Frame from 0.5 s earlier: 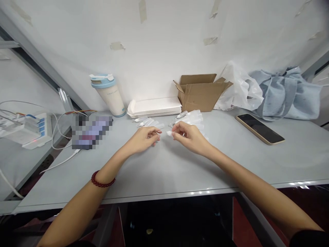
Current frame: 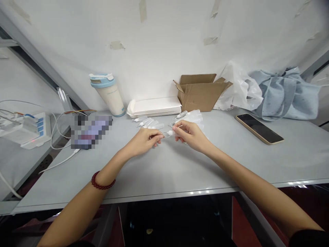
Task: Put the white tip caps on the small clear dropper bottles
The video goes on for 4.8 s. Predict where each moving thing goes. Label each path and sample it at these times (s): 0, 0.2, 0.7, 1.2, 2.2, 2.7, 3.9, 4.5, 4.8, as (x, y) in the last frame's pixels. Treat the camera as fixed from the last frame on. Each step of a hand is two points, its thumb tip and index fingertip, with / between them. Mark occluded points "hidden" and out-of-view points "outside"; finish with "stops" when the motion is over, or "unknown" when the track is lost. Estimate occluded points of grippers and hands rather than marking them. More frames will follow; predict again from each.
small clear dropper bottle with white cap: (173, 133) (173, 134) (173, 135) (172, 138) (173, 137) (173, 137) (164, 131) (162, 131) (164, 130)
left hand: (164, 136)/(164, 142) (165, 137)/(166, 142) (164, 138)/(166, 143) (165, 140)/(164, 148) (165, 137)/(164, 143) (165, 140)/(165, 143) (156, 135)/(153, 140) (153, 131)/(145, 140) (155, 132)/(147, 141)
right hand: (172, 127)/(174, 132) (171, 129)/(174, 134) (171, 130)/(174, 135) (170, 133)/(172, 137) (170, 130)/(175, 136) (170, 129)/(175, 136) (174, 131)/(171, 130) (179, 136)/(180, 137) (177, 138)/(177, 138)

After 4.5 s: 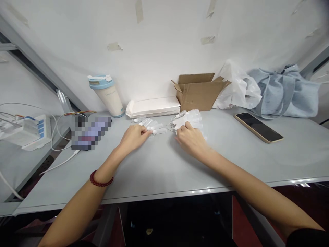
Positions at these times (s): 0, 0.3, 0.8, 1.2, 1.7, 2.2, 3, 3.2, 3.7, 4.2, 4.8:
small clear dropper bottle with white cap: hidden (175, 132) (176, 128) (174, 129) (172, 130) (171, 134) (171, 136) (171, 136) (171, 134) (170, 137) (153, 122)
left hand: (152, 131)/(144, 140) (154, 132)/(146, 141) (158, 131)/(152, 139) (162, 135)/(160, 138) (163, 131)/(161, 136) (164, 133)/(160, 139) (165, 136)/(162, 140) (166, 136)/(162, 141) (162, 131)/(159, 138) (166, 136)/(160, 141) (148, 122)/(144, 127)
right hand: (178, 136)/(179, 137) (176, 137)/(176, 138) (176, 124)/(176, 127) (173, 123)/(174, 129) (170, 124)/(173, 131) (169, 129)/(171, 134) (169, 131)/(170, 134) (169, 131)/(170, 134) (168, 128)/(171, 132) (169, 131)/(170, 133) (172, 134)/(170, 128)

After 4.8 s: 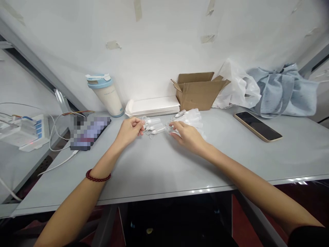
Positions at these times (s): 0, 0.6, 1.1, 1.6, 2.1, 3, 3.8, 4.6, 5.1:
small clear dropper bottle with white cap: hidden (175, 130) (172, 132) stops
left hand: (147, 122)/(144, 127) (149, 125)/(147, 131) (160, 132)/(160, 134) (163, 134)/(161, 139) (165, 134)/(161, 140) (166, 133)/(160, 140) (166, 134)/(161, 141) (161, 129)/(157, 136) (162, 131)/(158, 138)
right hand: (172, 133)/(170, 128) (177, 139)/(175, 138) (170, 134)/(170, 137) (169, 135)/(168, 140) (167, 135)/(168, 141) (167, 134)/(168, 140) (167, 135)/(168, 140) (166, 132)/(167, 131) (168, 133)/(169, 136)

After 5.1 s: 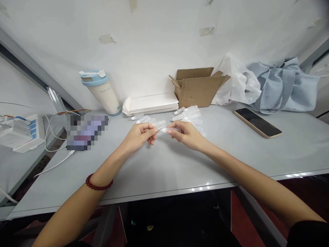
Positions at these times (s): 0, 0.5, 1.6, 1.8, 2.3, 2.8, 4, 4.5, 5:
small clear dropper bottle with white cap: (169, 130) (169, 130) (167, 130) (167, 130) (169, 128) (151, 120) hidden hidden hidden
left hand: (160, 129)/(156, 136) (160, 130)/(157, 137) (159, 129)/(156, 136) (160, 130)/(156, 137) (160, 129)/(158, 134) (145, 121)/(144, 124) (164, 131)/(163, 135) stops
right hand: (167, 131)/(168, 134) (167, 131)/(168, 134) (166, 132)/(166, 134) (167, 132)/(167, 134) (167, 130)/(168, 132) (175, 128)/(174, 126) (174, 121)/(174, 127) stops

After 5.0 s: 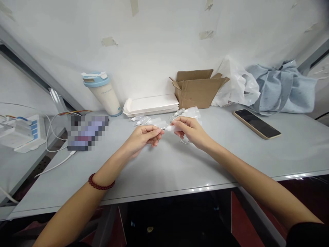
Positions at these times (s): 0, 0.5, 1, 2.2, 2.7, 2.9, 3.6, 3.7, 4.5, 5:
small clear dropper bottle with white cap: (173, 128) (174, 127) (174, 128) (172, 135) (173, 131) (172, 133) (144, 112) (146, 115) stops
left hand: (163, 131)/(162, 137) (164, 132)/(162, 138) (165, 132)/(163, 138) (166, 139)/(166, 144) (163, 134)/(164, 139) (165, 137)/(162, 143) (139, 117)/(139, 121) (138, 120)/(139, 122) (145, 123)/(147, 121) (162, 132)/(161, 136)
right hand: (173, 122)/(174, 128) (173, 121)/(175, 128) (174, 122)/(176, 129) (172, 130)/(173, 135) (173, 126)/(173, 131) (172, 127)/(173, 133) (178, 122)/(177, 119) (183, 123)/(181, 122) (177, 132)/(177, 131) (174, 128)/(172, 131)

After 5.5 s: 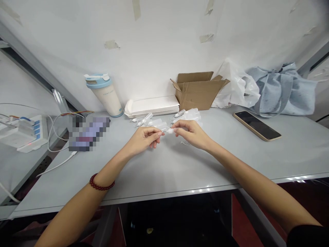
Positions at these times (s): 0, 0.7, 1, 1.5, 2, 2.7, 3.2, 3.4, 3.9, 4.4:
small clear dropper bottle with white cap: (173, 130) (173, 131) (173, 131) (173, 133) (172, 134) (172, 135) (172, 134) (173, 133) (172, 134) (164, 127)
left hand: (164, 133)/(164, 138) (164, 134)/(163, 139) (165, 135)/(163, 141) (164, 135)/(163, 141) (165, 137)/(163, 144) (165, 138)/(164, 141) (167, 140)/(164, 141) (167, 139)/(165, 138) (164, 136)/(162, 140) (156, 127)/(154, 130)
right hand: (175, 130)/(174, 134) (175, 130)/(174, 135) (174, 131)/(172, 135) (174, 133)/(171, 135) (172, 135)/(170, 137) (173, 135)/(172, 137) (173, 135)/(171, 135) (174, 133)/(173, 133) (173, 133)/(173, 133) (174, 126)/(173, 125)

